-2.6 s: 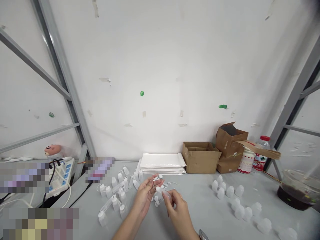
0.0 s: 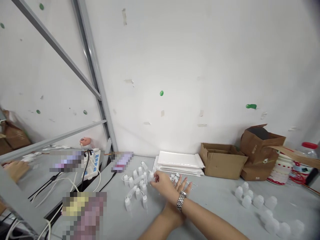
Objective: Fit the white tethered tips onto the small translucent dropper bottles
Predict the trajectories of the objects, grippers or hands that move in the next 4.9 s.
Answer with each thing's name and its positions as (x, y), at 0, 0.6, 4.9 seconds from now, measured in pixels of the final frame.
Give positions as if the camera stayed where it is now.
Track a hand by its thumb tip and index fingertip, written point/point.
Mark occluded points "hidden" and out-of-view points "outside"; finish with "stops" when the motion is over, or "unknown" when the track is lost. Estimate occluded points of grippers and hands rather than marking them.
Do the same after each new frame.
left hand: (194, 202)/(192, 182) (194, 204)/(186, 180) unknown
right hand: (154, 183)/(152, 181) (149, 187)/(147, 189) (160, 187)/(154, 178)

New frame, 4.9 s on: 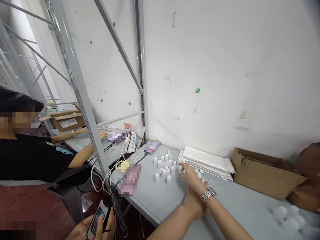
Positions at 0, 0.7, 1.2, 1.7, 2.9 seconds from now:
right hand: (184, 175)/(178, 166) (185, 172)/(179, 173) (183, 173)/(179, 172) (184, 174)/(182, 172) (191, 170)/(189, 161)

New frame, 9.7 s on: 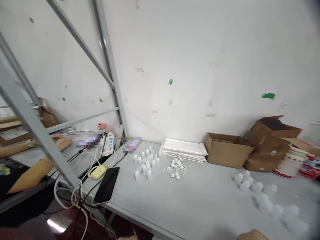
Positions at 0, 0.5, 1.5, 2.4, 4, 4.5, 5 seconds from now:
small translucent dropper bottle: (245, 186) (245, 186) (243, 185) (216, 184) (188, 170) (199, 167) (216, 161)

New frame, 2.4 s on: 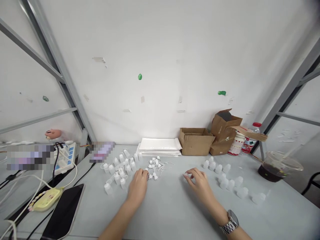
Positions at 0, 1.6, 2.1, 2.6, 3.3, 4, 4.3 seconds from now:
small translucent dropper bottle: (189, 175) (164, 168) (174, 163) (187, 157) (167, 163) (170, 165) (169, 165)
white tethered tip: hidden (157, 161) (158, 160) (159, 160) (163, 157) (165, 162) (163, 162)
right hand: (185, 174)/(185, 175) (162, 170)/(164, 175) unknown

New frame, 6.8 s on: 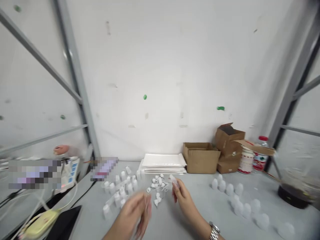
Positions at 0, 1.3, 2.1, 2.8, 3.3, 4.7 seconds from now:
small translucent dropper bottle: (174, 181) (170, 185) (171, 186) (171, 188) stops
left hand: (150, 181)/(154, 192) (167, 176)/(169, 180) (169, 177)/(174, 179) (169, 179)/(173, 178) stops
right hand: (173, 183)/(169, 181) (167, 187)/(165, 187) (174, 184)/(167, 193) (170, 188)/(170, 193) (172, 185)/(171, 196) (170, 189)/(168, 195)

